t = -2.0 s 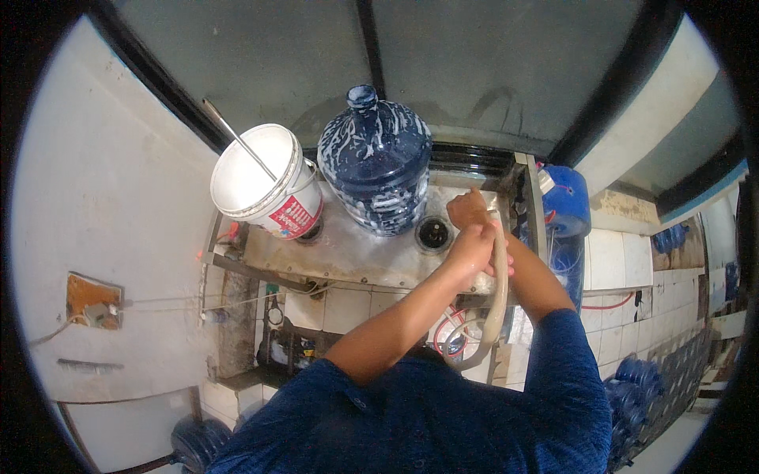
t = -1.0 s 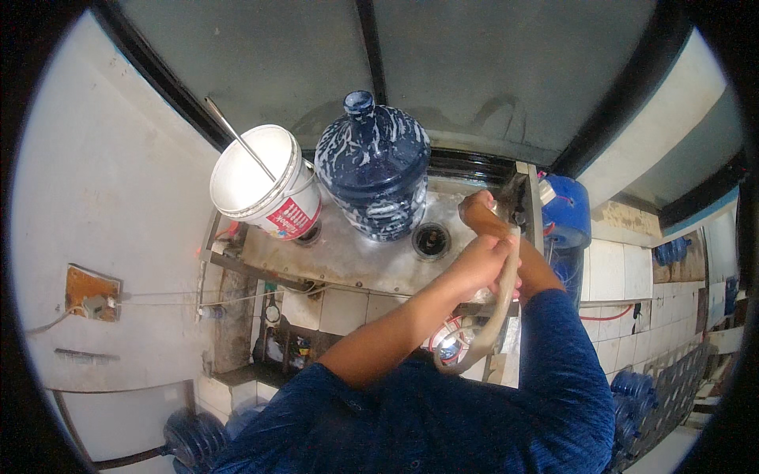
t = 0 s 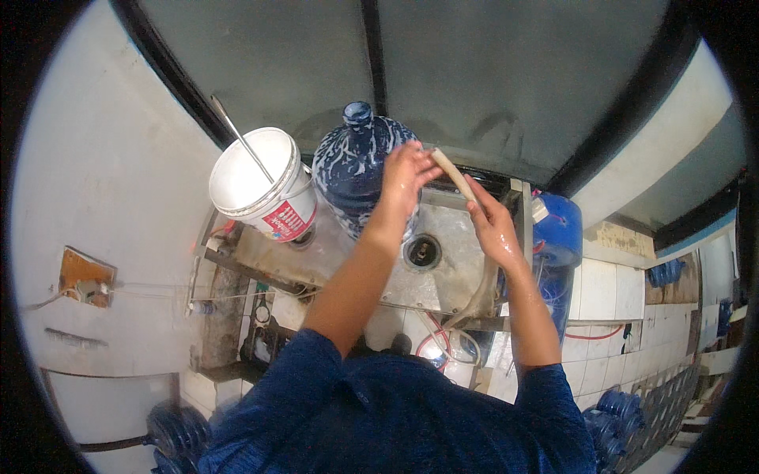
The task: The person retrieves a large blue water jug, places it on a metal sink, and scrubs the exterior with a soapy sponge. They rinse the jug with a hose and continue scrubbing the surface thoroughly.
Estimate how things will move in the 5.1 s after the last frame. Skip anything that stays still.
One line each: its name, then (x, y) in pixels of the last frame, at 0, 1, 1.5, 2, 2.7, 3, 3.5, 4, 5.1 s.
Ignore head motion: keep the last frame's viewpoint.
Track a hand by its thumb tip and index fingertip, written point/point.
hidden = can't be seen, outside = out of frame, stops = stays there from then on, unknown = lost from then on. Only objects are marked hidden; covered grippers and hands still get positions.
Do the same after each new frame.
beige rubber hose: (463, 186) (414, 180) (390, 152) (385, 139) (386, 140) (383, 135) (381, 136) (380, 126) (404, 160)
left hand: (412, 142)/(425, 148) (329, 184)/(316, 153) (373, 153)/(385, 122) (384, 156)/(378, 132) (380, 154)/(380, 133) (380, 153)/(382, 134) (378, 138)/(374, 112) (384, 130)/(371, 106) (367, 144)/(364, 112)
right hand: (466, 206)/(466, 181) (421, 196)/(423, 177) (397, 173)/(403, 149) (395, 157)/(399, 138) (395, 155)/(397, 137) (393, 152)/(395, 135) (393, 152)/(394, 135) (392, 146)/(392, 126) (418, 177)/(419, 159)

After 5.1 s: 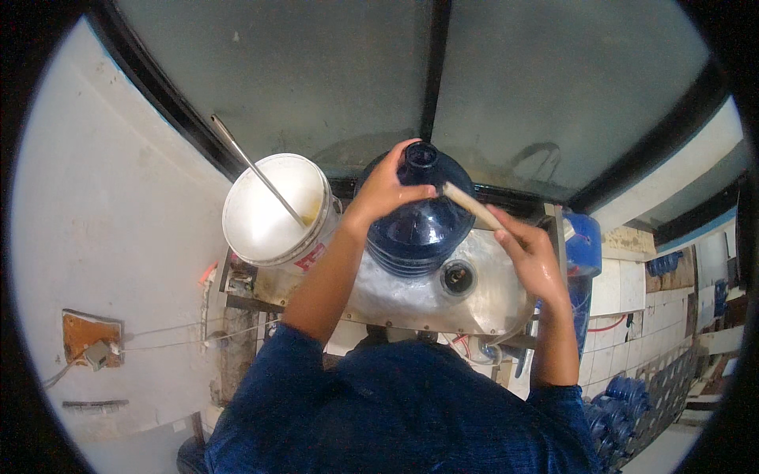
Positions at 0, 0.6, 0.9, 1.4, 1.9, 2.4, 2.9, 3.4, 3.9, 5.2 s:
large blue water jug: (415, 216) (424, 217) (424, 217) (430, 215) (423, 218) (421, 214) (424, 214) (445, 209) (421, 250) (458, 243)
beige rubber hose: (479, 211) (458, 203) (492, 215) (474, 185) (460, 192) (501, 247) (486, 258) (508, 217) (510, 253) (431, 252)
left hand: (430, 186)/(421, 145) (436, 197)/(415, 156) (377, 203)/(364, 184) (461, 172)/(455, 149) (457, 168)/(440, 135) (372, 214)/(364, 191) (396, 204)/(375, 175) (437, 169)/(423, 160) (331, 254)/(330, 234) (410, 226)/(398, 203)
right hand: (498, 232)/(493, 209) (475, 224)/(468, 200) (502, 232)/(500, 215) (490, 213)/(487, 186) (478, 218)/(473, 192) (510, 267)/(509, 250) (500, 275)/(497, 255) (520, 244)/(519, 219) (516, 266)/(516, 257) (447, 268)/(442, 253)

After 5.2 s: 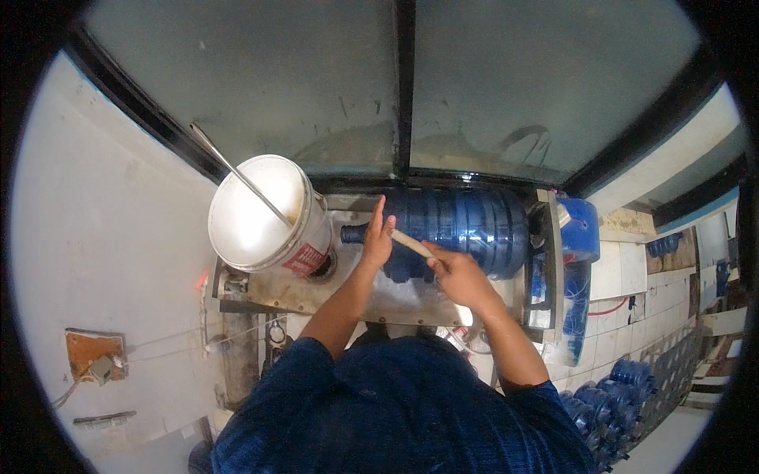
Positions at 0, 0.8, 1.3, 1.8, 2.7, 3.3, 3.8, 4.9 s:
large blue water jug: (448, 233) (439, 227) (445, 225) (438, 241) (439, 226) (442, 225) (440, 223) (433, 238)
beige rubber hose: (416, 246) (531, 236) (421, 234) (467, 229) (522, 216) (531, 245) (411, 233) (518, 222)
left hand: (396, 220)/(383, 197) (359, 252)/(357, 228) (400, 208)/(382, 186) (353, 279)/(354, 268) (398, 206)/(382, 186) (398, 205)/(383, 186) (401, 211)/(390, 186) (364, 249)/(363, 225)
right hand: (433, 263)/(428, 247) (537, 246)/(538, 235) (437, 248)/(433, 231) (475, 243)/(475, 228) (530, 225)/(529, 218) (538, 253)/(538, 244) (427, 245)/(424, 231) (526, 234)/(525, 222)

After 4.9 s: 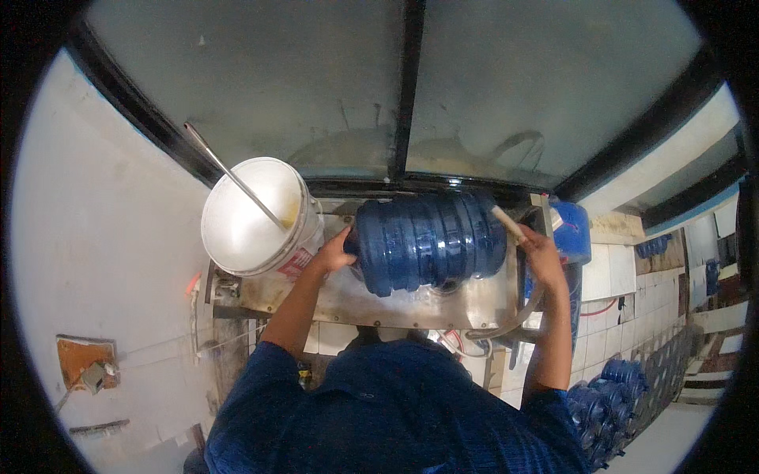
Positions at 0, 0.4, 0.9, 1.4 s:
beige rubber hose: (512, 226) (401, 242) (468, 225) (521, 235)
left hand: (359, 254)/(357, 229) (389, 221)/(378, 201) (355, 275)/(352, 246) (344, 275)/(339, 251)
right hand: (520, 238)/(519, 226) (417, 254)/(412, 240) (480, 239)/(479, 226) (527, 247)/(527, 235)

